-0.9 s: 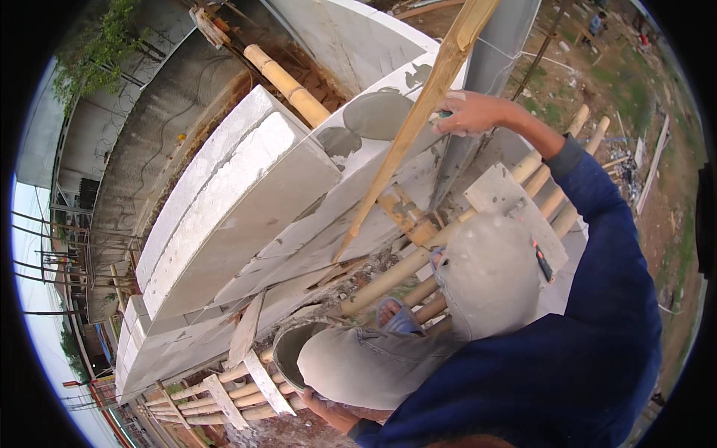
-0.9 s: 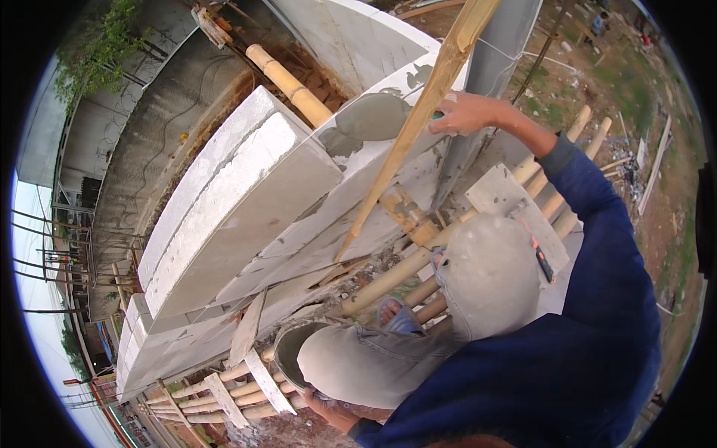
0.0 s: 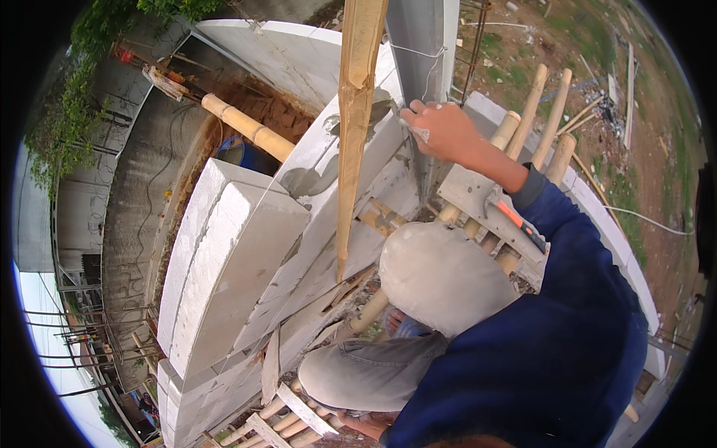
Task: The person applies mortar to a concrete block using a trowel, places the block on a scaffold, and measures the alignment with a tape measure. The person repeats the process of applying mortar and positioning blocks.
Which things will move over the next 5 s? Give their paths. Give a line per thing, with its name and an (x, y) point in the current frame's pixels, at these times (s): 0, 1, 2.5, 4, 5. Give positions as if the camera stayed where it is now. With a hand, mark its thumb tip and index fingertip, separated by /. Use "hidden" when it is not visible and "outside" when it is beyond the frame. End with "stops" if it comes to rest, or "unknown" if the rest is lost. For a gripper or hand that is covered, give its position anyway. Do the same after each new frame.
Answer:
round-bladed mortar trowel: (380, 112) (375, 165) (315, 136) (330, 164) (391, 232)
right hand: (421, 131)/(411, 116) (384, 186)/(384, 166) (347, 134)/(346, 126) (376, 147)/(366, 135) (419, 257)/(416, 247)

